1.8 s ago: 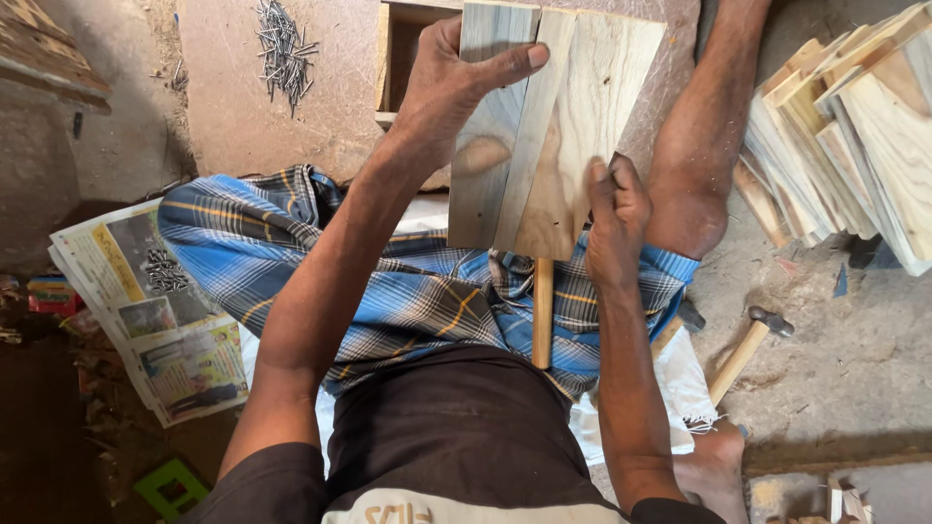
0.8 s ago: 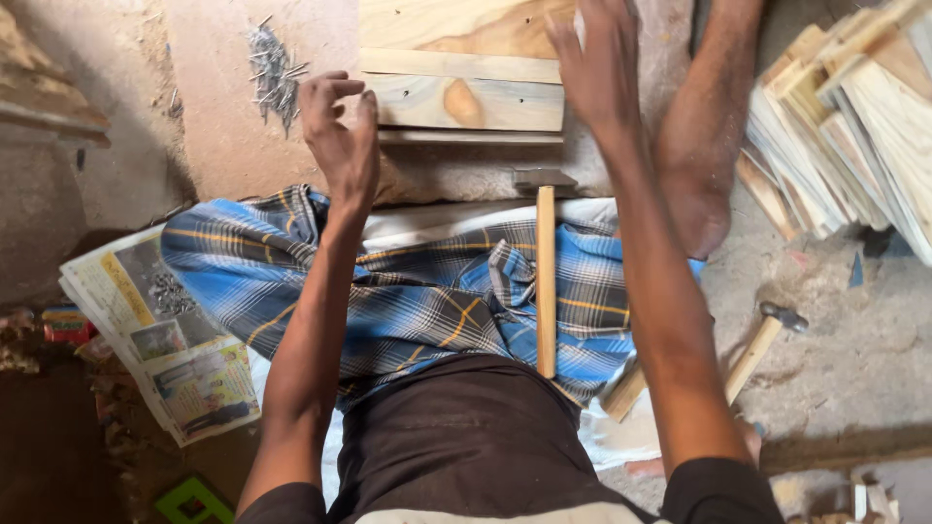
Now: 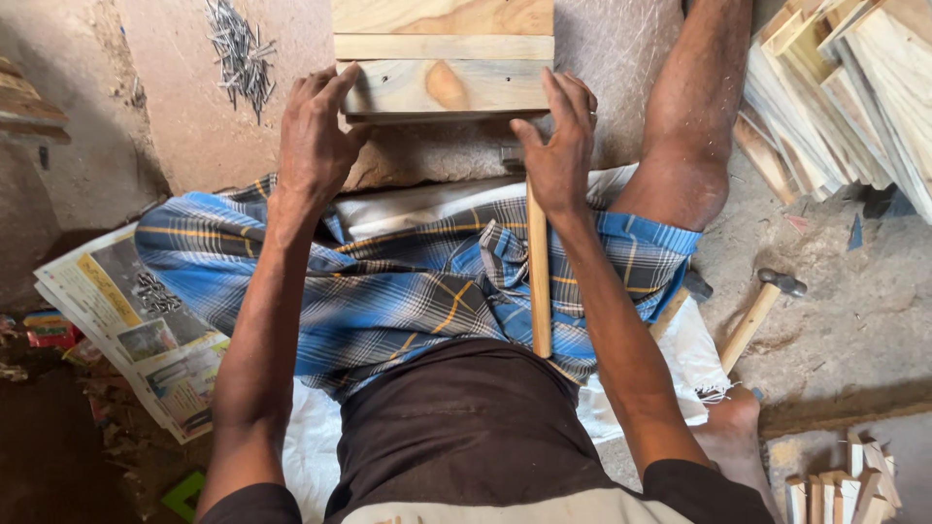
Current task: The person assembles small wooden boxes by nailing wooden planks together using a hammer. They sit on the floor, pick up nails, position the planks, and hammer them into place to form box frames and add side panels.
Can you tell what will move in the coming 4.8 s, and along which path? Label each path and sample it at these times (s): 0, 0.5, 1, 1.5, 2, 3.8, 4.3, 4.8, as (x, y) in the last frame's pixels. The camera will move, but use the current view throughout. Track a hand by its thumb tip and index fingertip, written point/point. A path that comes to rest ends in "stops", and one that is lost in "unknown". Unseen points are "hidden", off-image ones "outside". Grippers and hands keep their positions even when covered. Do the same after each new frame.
wooden plank panel: (444, 47) (449, 55) (452, 58) (446, 31) (456, 38) hidden hidden (381, 79)
wooden-handled cross-peen hammer: (537, 247) (537, 247) (537, 247) (537, 247) (537, 247) (549, 228) (572, 131) (556, 138)
left hand: (376, 126)/(354, 65) (365, 101)/(356, 72) (369, 89)/(351, 59) (339, 93)/(341, 63) (246, 89)/(244, 90) unknown
right hand: (515, 125)/(544, 70) (540, 87)/(540, 65) (534, 72)/(537, 58) (534, 75)/(535, 62) (536, 78)/(540, 70) (523, 233)/(549, 183) (548, 200)/(575, 150) (554, 207)/(569, 156)

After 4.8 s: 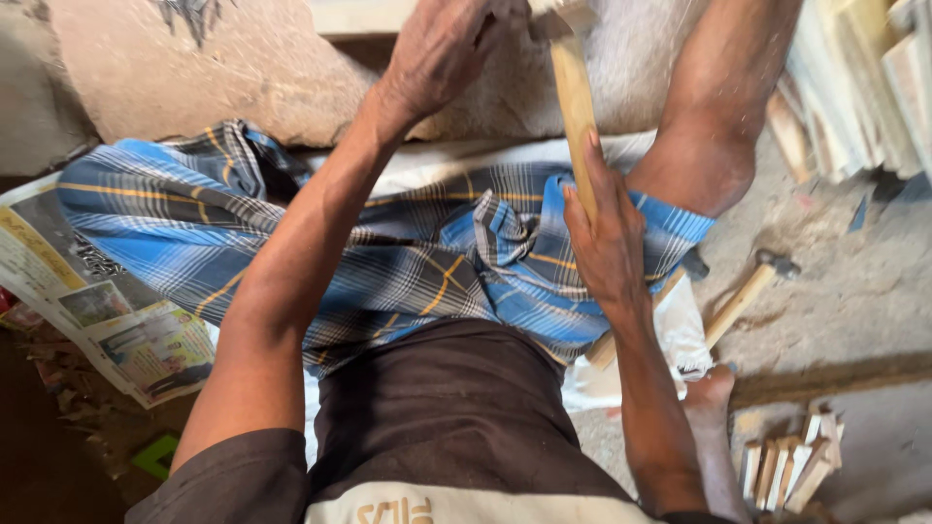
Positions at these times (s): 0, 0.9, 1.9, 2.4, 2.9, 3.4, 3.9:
wooden plank panel: (371, 15) outside outside outside outside outside outside
wooden box frame: hidden hidden (505, 35) (444, 51) (466, 62) (486, 66) hidden
wooden-handled cross-peen hammer: (577, 109) (723, 95) (592, 211) stops
left hand: (497, 25)/(500, 3) (461, 34)/outside outside outside outside outside outside
right hand: (568, 193)/(595, 138) (650, 203)/(698, 164) (519, 124)/(539, 95) (520, 53)/(531, 51) (533, 73)/(536, 97) (556, 76)/(547, 94) (566, 87)/(549, 97)

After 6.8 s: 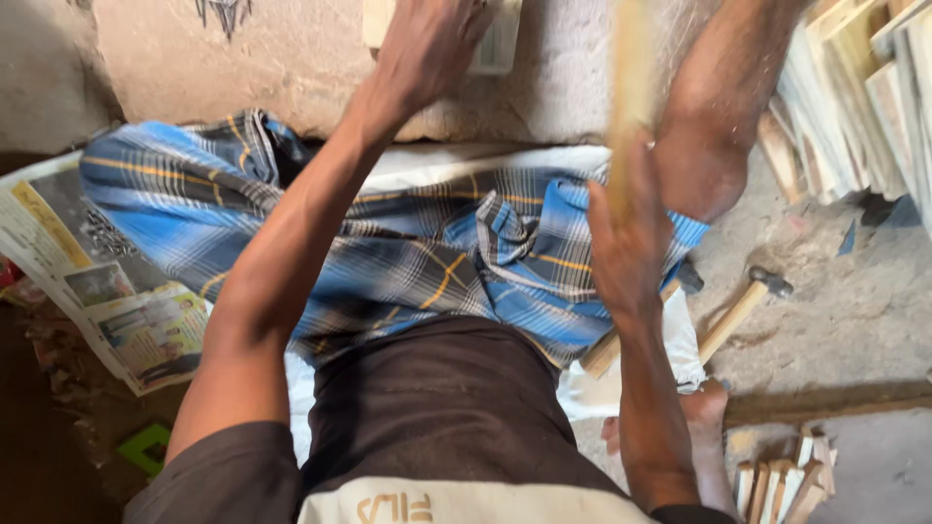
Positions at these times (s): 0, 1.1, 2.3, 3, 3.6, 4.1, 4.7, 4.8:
wooden-handled cross-peen hammer: (629, 95) (549, 90) (498, 162) (676, 35) (546, 197) (569, 224) stops
right hand: (599, 196)/(647, 157) (567, 188)/(587, 150) (523, 265)/(555, 201) (645, 190)/(696, 128) (565, 241)/(593, 198) (637, 19)/(649, 7) (612, 42)/(623, 47) (613, 42)/(624, 45)

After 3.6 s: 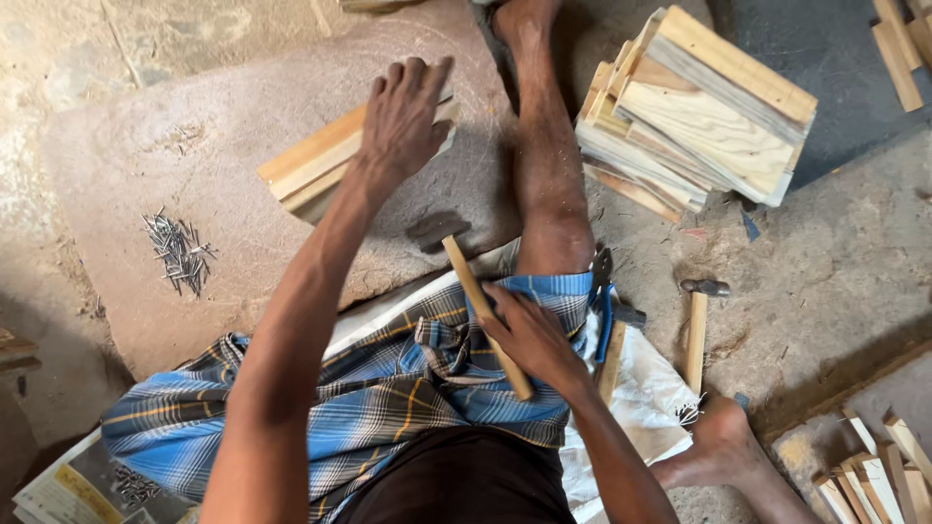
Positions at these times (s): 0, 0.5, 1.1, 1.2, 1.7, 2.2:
wooden plank panel: (376, 178) (385, 144) (364, 164) (366, 172) stops
wooden box frame: (349, 153) (377, 167) hidden hidden hidden hidden
wooden-handled cross-peen hammer: (481, 303) (510, 315) stops
left hand: (447, 129)/(443, 59) (326, 187)/(306, 164) (305, 229)/(281, 217) (303, 233)/(283, 223) (319, 250)/(300, 220) (303, 238)/(303, 234)
right hand: (485, 319)/(493, 282) (462, 175)/(469, 166) (450, 192)/(462, 191) (448, 191)/(460, 190) (456, 195)/(447, 177) (455, 197)/(443, 177)

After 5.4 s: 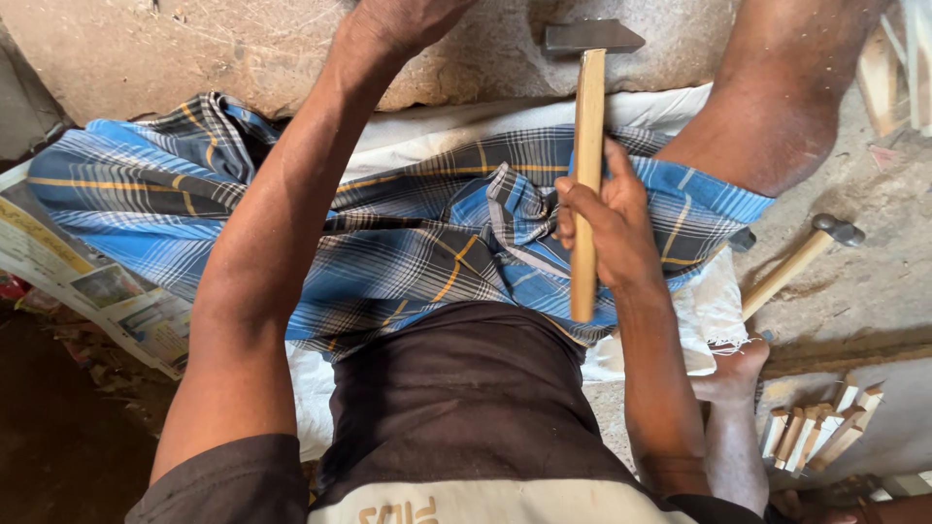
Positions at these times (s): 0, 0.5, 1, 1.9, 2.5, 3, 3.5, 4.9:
wooden box frame: hidden hidden hidden hidden hidden outside (408, 40) hidden
wooden-handled cross-peen hammer: (588, 163) (617, 67) (596, 96) (569, 123) (556, 239) (540, 257) (540, 257) (566, 142)
right hand: (559, 184)/(594, 121) (587, 128)/(633, 57) (593, 140)/(627, 69) (603, 152)/(631, 125) (563, 211)/(594, 156) (474, 23)/outside (468, 71)/outside (538, 193)/(595, 120)

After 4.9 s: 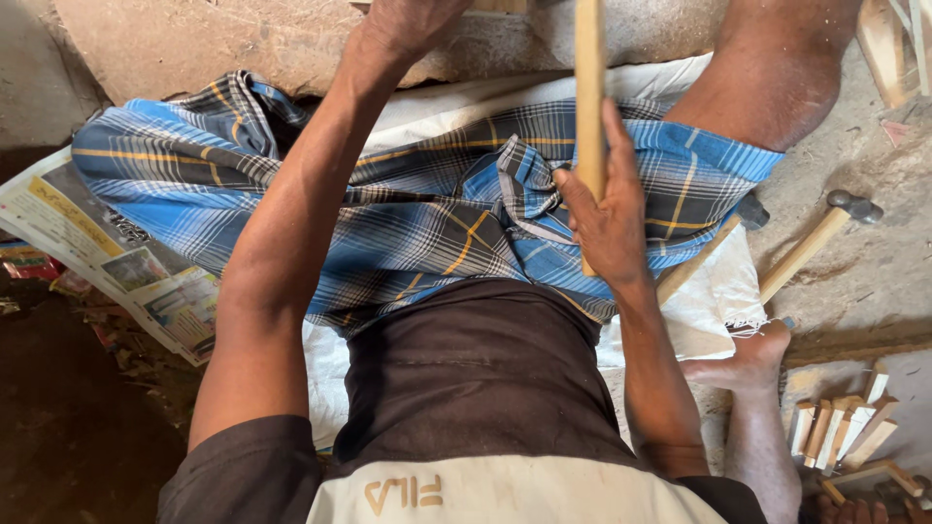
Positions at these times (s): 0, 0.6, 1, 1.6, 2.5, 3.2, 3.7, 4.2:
wooden-handled cross-peen hammer: (590, 109) (644, 74) (573, 55) (745, 8) (567, 178) (567, 178) (587, 187) (570, 210)
right hand: (560, 174)/(618, 97) (611, 168)/(666, 121) (585, 135)/(617, 71) (625, 160)/(693, 125) (479, 144)/(486, 106) (543, 63)/outside (602, 168)/(632, 124) (498, 79)/(561, 9)

